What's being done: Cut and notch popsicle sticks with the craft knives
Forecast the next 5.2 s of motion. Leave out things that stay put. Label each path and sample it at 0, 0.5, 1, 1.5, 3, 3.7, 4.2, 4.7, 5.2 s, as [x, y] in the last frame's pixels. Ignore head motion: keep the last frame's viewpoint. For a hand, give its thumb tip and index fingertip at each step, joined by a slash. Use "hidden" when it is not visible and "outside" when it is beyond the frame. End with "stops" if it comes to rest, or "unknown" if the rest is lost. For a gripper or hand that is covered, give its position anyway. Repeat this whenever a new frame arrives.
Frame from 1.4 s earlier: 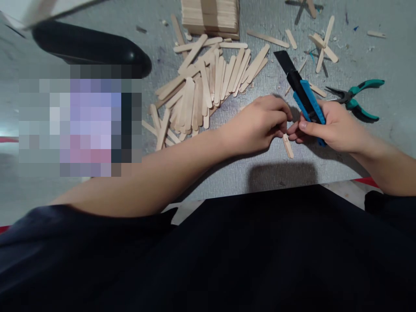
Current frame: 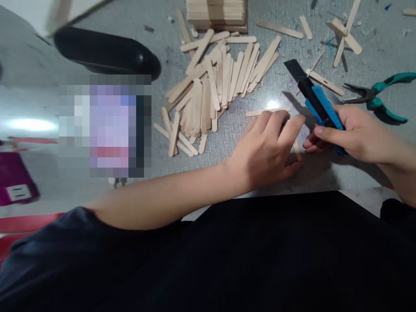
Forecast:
blue and black craft knife: [318, 104] [331, 81] [342, 71] [343, 72] [336, 135] [328, 149] [326, 148] [322, 146] [318, 147]
short notched popsicle stick: [297, 150] [296, 148] [297, 149] [296, 148] [292, 133] [298, 133] stops
left hand: [294, 154]/[300, 122] [292, 154]/[299, 122] [296, 157]/[297, 122] [291, 155]/[299, 126] [293, 147]/[286, 118] [300, 143]/[290, 122] [301, 143]/[293, 119] stops
right hand: [297, 134]/[311, 140] [304, 117]/[318, 121] [312, 111]/[325, 117] [314, 110]/[334, 115] [353, 164]/[327, 125] [344, 173]/[319, 138] [343, 175]/[319, 137] [341, 178]/[320, 136] [337, 179]/[317, 137]

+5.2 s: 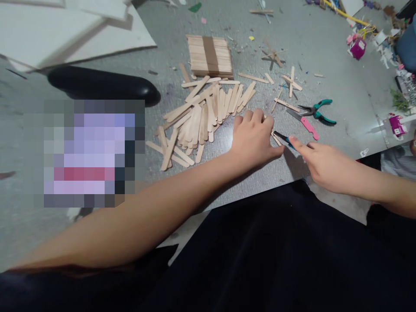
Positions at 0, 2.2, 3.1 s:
right hand: [311, 162]/[289, 139] [298, 127]/[300, 136] [310, 156]/[289, 135]

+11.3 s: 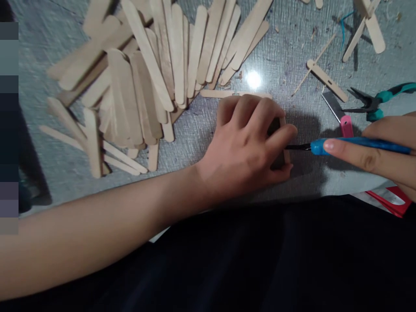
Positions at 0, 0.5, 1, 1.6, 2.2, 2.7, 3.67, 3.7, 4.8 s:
blue and black craft knife: hidden hidden outside [365, 73] [363, 79] [379, 69] [369, 64] [364, 67] outside
short notched popsicle stick: [286, 149] [276, 151] [274, 145] stops
plain popsicle stick: hidden [285, 136] [286, 135] [294, 145] [297, 143] [299, 141] [300, 156] [302, 156] [309, 183]
left hand: [283, 153]/[288, 135] [271, 149]/[276, 102] [289, 157]/[290, 113] [294, 167]/[309, 124] [294, 166]/[314, 121] [293, 169]/[313, 122] [287, 179]/[314, 145] [288, 178]/[316, 149] [307, 187]/[301, 183]

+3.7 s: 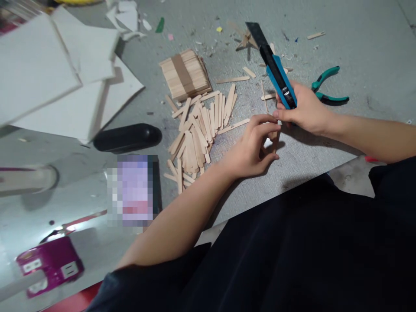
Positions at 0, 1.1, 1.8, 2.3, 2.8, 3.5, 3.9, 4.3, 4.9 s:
blue and black craft knife: [278, 76] [282, 64] [277, 62] [268, 120] [264, 125] [263, 122] stops
plain popsicle stick: [277, 140] [289, 153] [269, 122] [230, 107] [225, 106] [223, 105] stops
left hand: [281, 162]/[279, 129] [286, 155]/[286, 158] [272, 133]/[267, 157] [226, 119]/[242, 145] [222, 126]/[242, 134] [222, 126]/[241, 132] [221, 124]/[238, 132] [222, 122]/[238, 137] [222, 120]/[238, 132]
right hand: [267, 115]/[279, 99] [264, 106]/[282, 97] [264, 100]/[278, 99] [278, 133]/[256, 117] [287, 132]/[251, 103] [284, 130]/[251, 99] [286, 129]/[247, 98] [287, 130]/[249, 98] [284, 131]/[251, 99]

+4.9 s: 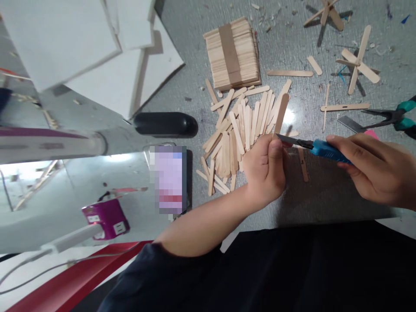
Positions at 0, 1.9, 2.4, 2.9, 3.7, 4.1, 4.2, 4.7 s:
blue and black craft knife: [322, 149] [332, 152] [329, 157] [330, 152] [329, 154] [326, 157] stops
plain popsicle stick: [281, 114] hidden [292, 143] [290, 133] [287, 133] [286, 137] [285, 137] [283, 135]
right hand: [341, 160]/[330, 130] [361, 154]/[333, 136] [355, 158]/[328, 140] [356, 158]/[334, 134] [354, 160]/[333, 137] [350, 162]/[323, 139] stops

